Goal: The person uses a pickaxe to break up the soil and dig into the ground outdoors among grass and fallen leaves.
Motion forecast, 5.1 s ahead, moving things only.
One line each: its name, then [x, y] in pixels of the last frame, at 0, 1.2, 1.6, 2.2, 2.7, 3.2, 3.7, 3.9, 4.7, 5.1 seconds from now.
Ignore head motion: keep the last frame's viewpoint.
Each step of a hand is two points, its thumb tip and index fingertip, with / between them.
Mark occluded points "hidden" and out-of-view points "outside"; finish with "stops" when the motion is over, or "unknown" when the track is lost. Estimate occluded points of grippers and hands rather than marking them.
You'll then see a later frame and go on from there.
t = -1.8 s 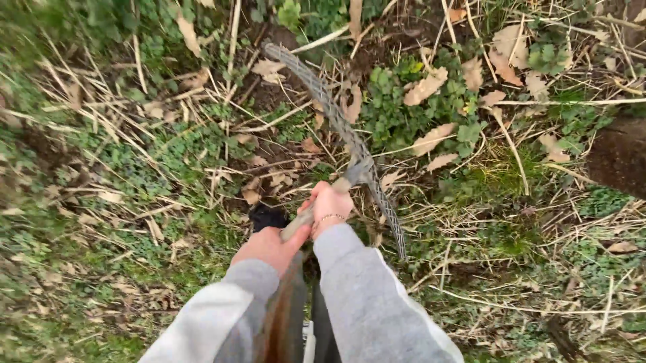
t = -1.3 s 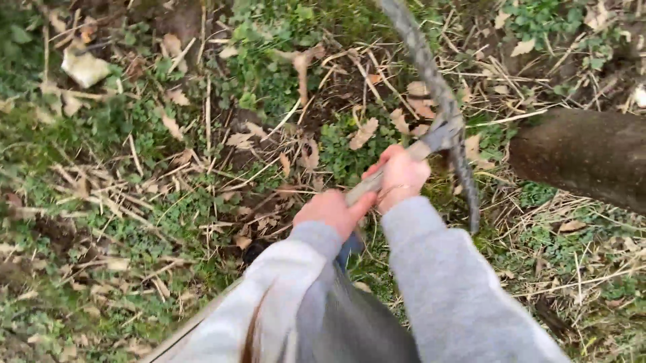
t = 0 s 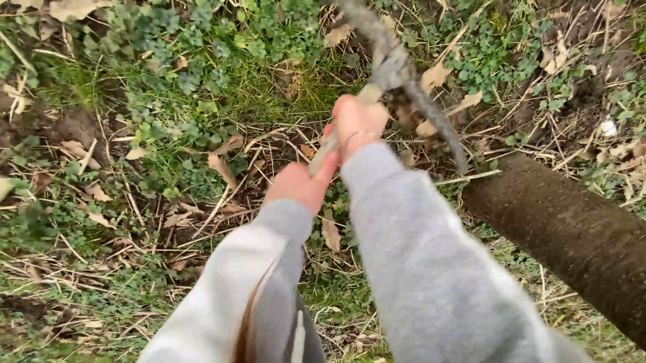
rake with wooden handle and curved grey head: [373, 90] [266, 69] [207, 116] outside [133, 44] outside outside hidden outside hidden
left hand: [335, 154]/[315, 183] [223, 142]/[204, 190] [165, 203]/[163, 249] [131, 40]/[140, 100] [88, 143]/[88, 195] [8, 84]/[65, 164] outside outside outside unknown
right hand: [335, 115]/[344, 111] [234, 92]/[246, 99] [172, 149]/[183, 141] [169, 7]/outside [114, 98]/[181, 51] [61, 9]/outside outside outside outside unknown

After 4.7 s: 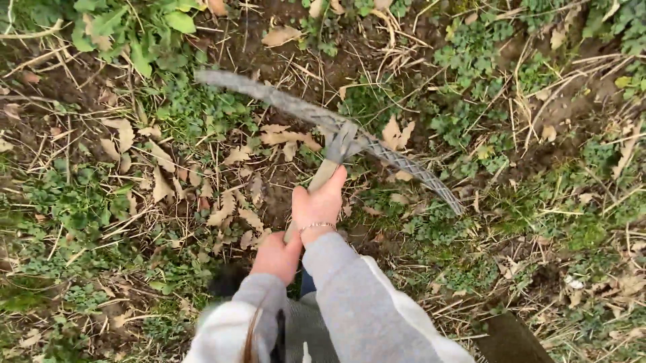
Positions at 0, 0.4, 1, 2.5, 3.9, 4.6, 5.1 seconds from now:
rake with wooden handle and curved grey head: [330, 164] [340, 58] [218, 192] [155, 96] outside outside outside
left hand: [302, 234]/[300, 252] [294, 135]/[288, 156] [214, 263]/[225, 293] [138, 177]/[179, 201] outside/[176, 6] outside outside
right hand: [299, 189]/[332, 165] [298, 97]/[338, 67] [199, 227]/[227, 196] [168, 150]/[187, 119] outside outside outside

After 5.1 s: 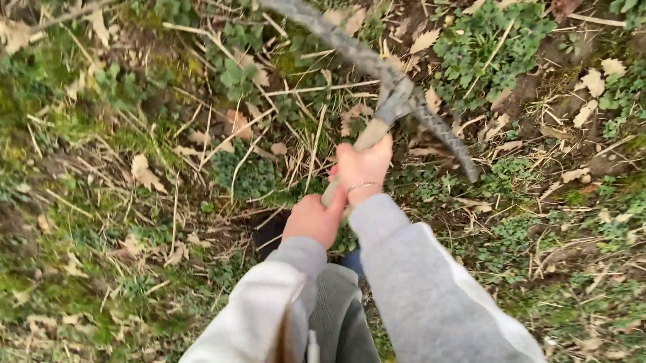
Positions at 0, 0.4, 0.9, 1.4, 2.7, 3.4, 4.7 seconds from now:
rake with wooden handle and curved grey head: [380, 125] [364, 77] [268, 180] [343, 121] outside outside outside
left hand: [345, 191]/[330, 211] [328, 146]/[322, 176] [249, 249]/[241, 270] [299, 181]/[289, 205] [351, 43]/[317, 103] outside/[387, 21] outside
right hand: [336, 155]/[362, 137] [336, 108]/[358, 92] [241, 211]/[262, 190] [307, 149]/[329, 129] [326, 23]/[350, 16] outside outside

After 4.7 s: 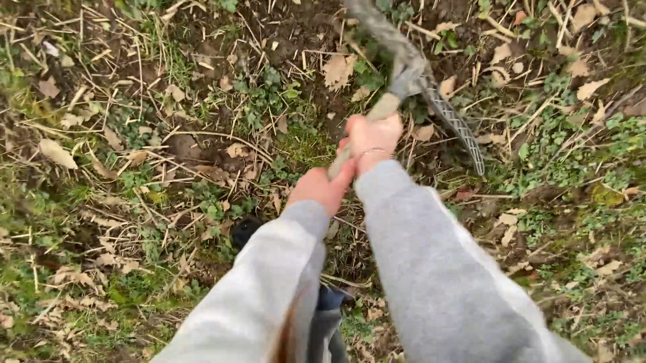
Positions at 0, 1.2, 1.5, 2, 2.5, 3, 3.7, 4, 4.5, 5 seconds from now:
rake with wooden handle and curved grey head: [391, 101] outside outside outside outside [167, 21] outside [108, 2] outside outside
left hand: [356, 163]/[338, 188] outside/[331, 72] outside outside/[329, 66] outside/[240, 25] [139, 85]/[182, 153] outside/[119, 32] [85, 74]/[148, 145] outside/[156, 90] [103, 61]/[138, 136]
right hand: [342, 134]/[362, 120] outside outside outside outside [161, 86]/[178, 75] outside [108, 74]/[142, 54] outside [129, 66]/[149, 58]

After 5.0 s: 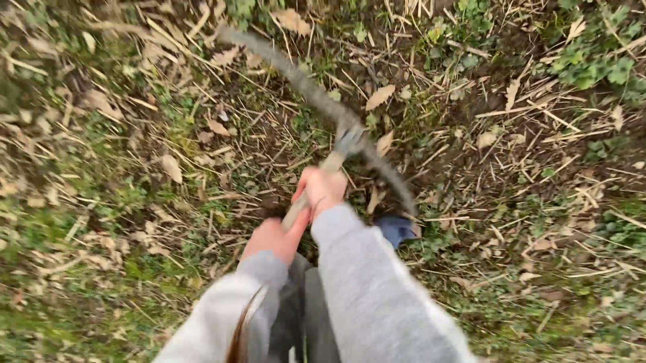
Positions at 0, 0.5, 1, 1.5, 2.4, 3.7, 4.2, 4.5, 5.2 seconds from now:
rake with wooden handle and curved grey head: [335, 159] [431, 130] [645, 14] [472, 55] outside outside outside outside outside
left hand: [310, 212]/[288, 236] [391, 190]/[349, 211] [615, 53]/[534, 96] [442, 111]/[407, 156] outside outside outside outside outside
right hand: [300, 189]/[307, 179] [379, 156]/[388, 149] [545, 45]/[544, 42] [433, 77]/[443, 72] outside outside outside outside outside

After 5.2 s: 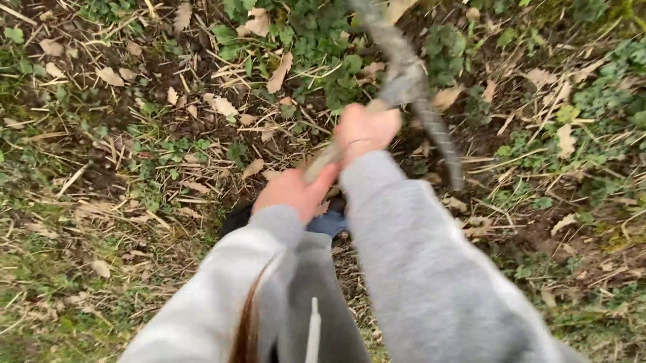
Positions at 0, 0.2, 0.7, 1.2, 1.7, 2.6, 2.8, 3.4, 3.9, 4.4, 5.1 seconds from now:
rake with wooden handle and curved grey head: [380, 106] [277, 153] [436, 172] [401, 187] [423, 204] [358, 190] [368, 185] [210, 178] [342, 169] [235, 198] outside
left hand: [331, 163]/[308, 186] [247, 217]/[223, 242] [386, 206]/[354, 228] [360, 205]/[315, 213] [379, 228]/[334, 236] [312, 240]/[272, 254] [323, 223]/[295, 243] [149, 249]/[119, 291] [288, 207]/[258, 221] [172, 276]/[148, 302] [626, 174]/[509, 183]
right hand: [331, 131]/[347, 124] [255, 164]/[272, 159] [388, 171]/[403, 168] [365, 186]/[378, 187] [383, 195]/[403, 197] [322, 196]/[339, 187] [332, 187]/[345, 186] [173, 192]/[183, 187] [335, 161]/[322, 165] [190, 208]/[210, 196] [578, 135]/[593, 132]

